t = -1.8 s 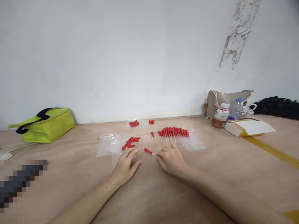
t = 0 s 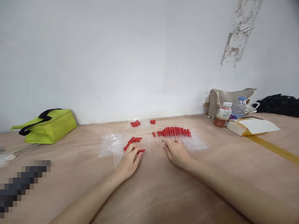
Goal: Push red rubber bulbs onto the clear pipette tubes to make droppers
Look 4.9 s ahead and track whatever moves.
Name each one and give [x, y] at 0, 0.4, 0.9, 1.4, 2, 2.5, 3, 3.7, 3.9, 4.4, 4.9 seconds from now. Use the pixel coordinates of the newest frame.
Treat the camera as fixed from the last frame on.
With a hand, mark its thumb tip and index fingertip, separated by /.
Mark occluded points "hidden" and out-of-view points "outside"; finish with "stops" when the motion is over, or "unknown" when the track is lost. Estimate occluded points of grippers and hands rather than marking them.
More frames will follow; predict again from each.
red rubber bulb: [141, 151] [145, 159] [147, 163] [146, 166] [151, 151] [161, 132] hidden hidden hidden hidden hidden
clear pipette tube: [162, 142] [155, 158] [155, 162] [154, 165] [158, 156] [163, 139] hidden hidden hidden hidden hidden
red rubber bulb: [125, 148] [125, 148] [125, 148] [125, 148] [125, 148] [125, 148] [124, 146] [125, 148] [139, 152] [146, 160] [148, 161]
clear pipette tube: hidden hidden hidden hidden hidden hidden hidden hidden [156, 142] [156, 158] [156, 160]
left hand: [141, 153]/[144, 152] [147, 160]/[148, 161] [149, 163]/[151, 165] [151, 166]/[150, 169] [145, 161]/[146, 153] [144, 163]/[146, 163] [130, 148]/[129, 150] [127, 148]/[126, 149] [138, 154]/[142, 151] [148, 161]/[149, 161] [150, 162]/[153, 163]
right hand: [165, 146]/[162, 144] [162, 159]/[157, 158] [161, 160]/[155, 161] [161, 164]/[159, 168] [161, 156]/[163, 160] [163, 136]/[165, 140] [152, 141]/[156, 142] unknown

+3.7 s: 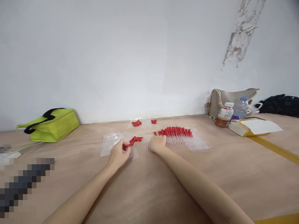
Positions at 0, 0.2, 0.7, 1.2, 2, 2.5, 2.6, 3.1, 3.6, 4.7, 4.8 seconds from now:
red rubber bulb: [127, 146] [141, 151] [147, 158] [150, 159] [147, 163] [147, 159] [151, 150] [159, 132] hidden hidden hidden
clear pipette tube: hidden [157, 141] [157, 156] [157, 159] [156, 161] [155, 159] [158, 154] [161, 139] hidden hidden hidden
left hand: [128, 147]/[128, 147] [140, 153]/[143, 149] [149, 159]/[150, 159] [151, 161]/[154, 161] [152, 163]/[152, 165] [148, 159]/[150, 157] [146, 158]/[148, 150] [148, 163]/[150, 164] [141, 153]/[142, 154] [143, 152]/[144, 146] [145, 155]/[144, 153]

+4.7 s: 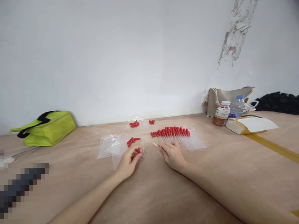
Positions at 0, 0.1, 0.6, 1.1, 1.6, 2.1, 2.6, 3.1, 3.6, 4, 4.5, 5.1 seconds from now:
red rubber bulb: [138, 151] [138, 155] [140, 157] [143, 161] [144, 163] [143, 166] [144, 166] [145, 165] [156, 132] hidden hidden hidden
clear pipette tube: [157, 146] [156, 150] [152, 156] [152, 160] [152, 161] [152, 165] [152, 164] [153, 165] [159, 139] hidden hidden hidden
red rubber bulb: hidden hidden hidden hidden hidden hidden hidden [137, 139] [137, 139] [137, 139] [137, 139] [134, 131]
left hand: [140, 154]/[141, 148] [142, 157]/[141, 155] [143, 159]/[142, 157] [145, 161]/[148, 162] [146, 163]/[148, 165] [147, 167]/[148, 169] [147, 167]/[150, 167] [143, 165]/[147, 156] [141, 164]/[145, 162] [142, 163]/[145, 164] [134, 142]/[134, 142] [136, 133]/[135, 133]
right hand: [162, 148]/[158, 147] [162, 152]/[158, 152] [159, 158]/[157, 159] [157, 160]/[154, 161] [159, 160]/[155, 162] [156, 164]/[158, 169] [156, 164]/[158, 169] [156, 164]/[158, 166] [159, 135]/[161, 139] [158, 136]/[160, 140] [146, 142]/[148, 143] [144, 141]/[146, 143]

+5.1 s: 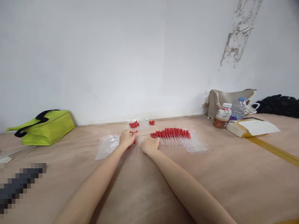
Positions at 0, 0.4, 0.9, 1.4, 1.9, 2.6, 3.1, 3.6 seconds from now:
red rubber bulb: [134, 132] [136, 153] [141, 158] [143, 164] [143, 164] [142, 166] [142, 163] [157, 132]
clear pipette tube: hidden [157, 145] [151, 157] [151, 162] [151, 163] [151, 164] [150, 164] [160, 139]
left hand: [136, 134]/[135, 134] [136, 154]/[139, 150] [144, 160]/[145, 161] [144, 163]/[148, 166] [145, 165]/[147, 166] [146, 167]/[147, 168] [143, 166]/[144, 160] [142, 168]/[146, 165]
right hand: [144, 143]/[145, 144] [159, 148]/[156, 147] [157, 159]/[154, 159] [157, 160]/[152, 161] [157, 162]/[157, 165] [154, 164]/[155, 168] [153, 164]/[156, 166] [160, 137]/[162, 141]

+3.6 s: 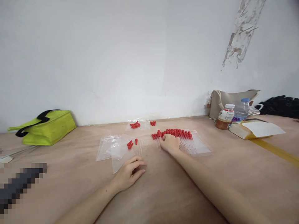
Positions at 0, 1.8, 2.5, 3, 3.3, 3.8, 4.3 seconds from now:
red rubber bulb: [136, 141] [131, 135] [142, 160] [144, 162] [146, 166] [143, 167] [143, 167]
clear pipette tube: hidden hidden [153, 159] [152, 162] [153, 164] stops
left hand: [143, 170]/[148, 167] [135, 135]/[134, 135] [144, 160]/[144, 158] [146, 163]/[148, 163] [146, 165]/[150, 168] [148, 167]/[149, 169] [148, 168]/[148, 170]
right hand: [162, 138]/[163, 142] [153, 148]/[151, 145] [159, 161]/[156, 161] [159, 164]/[154, 163] [160, 162]/[155, 164] [160, 165]/[158, 167] [156, 166]/[156, 168]

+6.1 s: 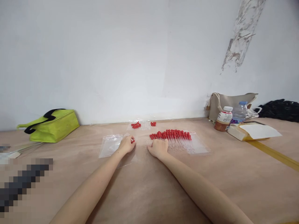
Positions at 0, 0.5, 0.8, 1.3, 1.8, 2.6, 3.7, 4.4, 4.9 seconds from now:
red rubber bulb: [133, 140] [134, 140] [140, 151] [145, 155] [145, 161] [145, 164] [155, 134] hidden hidden
clear pipette tube: hidden [153, 139] [156, 148] [152, 155] [152, 160] [151, 163] [157, 141] hidden hidden
red rubber bulb: [133, 146] [133, 146] [133, 146] [133, 146] [133, 146] [133, 146] [135, 147] [137, 154] [144, 157]
left hand: [135, 142]/[135, 140] [136, 141]/[136, 140] [142, 152]/[144, 151] [146, 157]/[148, 156] [147, 161]/[148, 162] [148, 164]/[148, 166] [139, 154]/[140, 149] [137, 154]/[134, 160] [145, 157]/[147, 157]
right hand: [149, 145]/[153, 147] [154, 139]/[155, 143] [161, 150]/[157, 149] [159, 158]/[155, 157] [158, 160]/[154, 160] [156, 162]/[155, 165] [156, 138]/[159, 140] [148, 148]/[150, 147] [162, 157]/[157, 154]

